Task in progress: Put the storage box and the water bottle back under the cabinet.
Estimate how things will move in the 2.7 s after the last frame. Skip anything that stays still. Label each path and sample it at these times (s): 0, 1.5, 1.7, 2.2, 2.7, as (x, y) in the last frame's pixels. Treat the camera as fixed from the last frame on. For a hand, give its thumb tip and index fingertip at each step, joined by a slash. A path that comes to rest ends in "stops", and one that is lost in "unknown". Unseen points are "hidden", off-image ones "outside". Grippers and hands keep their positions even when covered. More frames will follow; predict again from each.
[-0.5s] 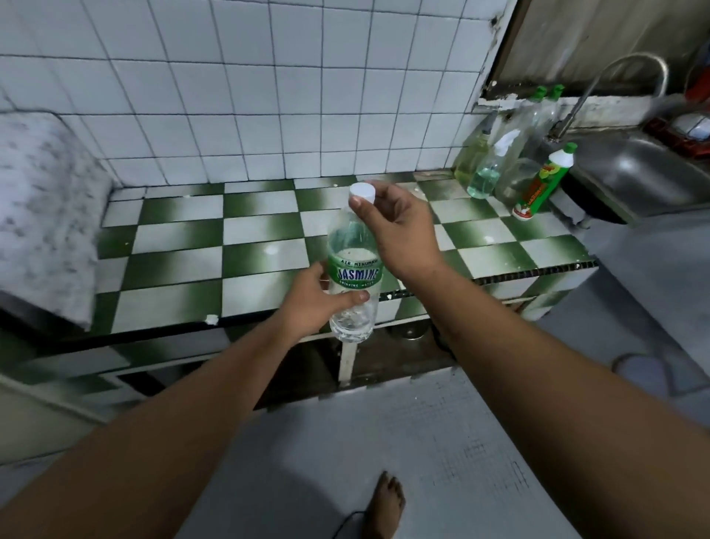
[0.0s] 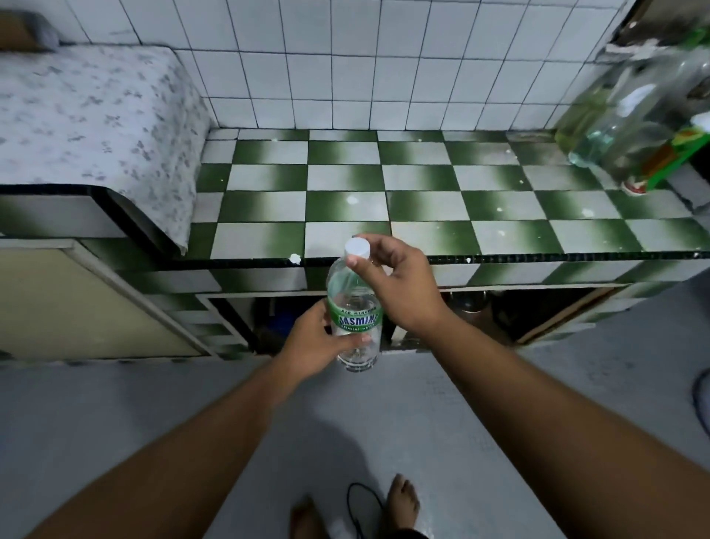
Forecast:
left hand: (371, 339)/(353, 307) (365, 329)/(358, 312) (367, 324)/(359, 308) stops
right hand: (351, 260)/(353, 246) (361, 302)/(362, 295) stops

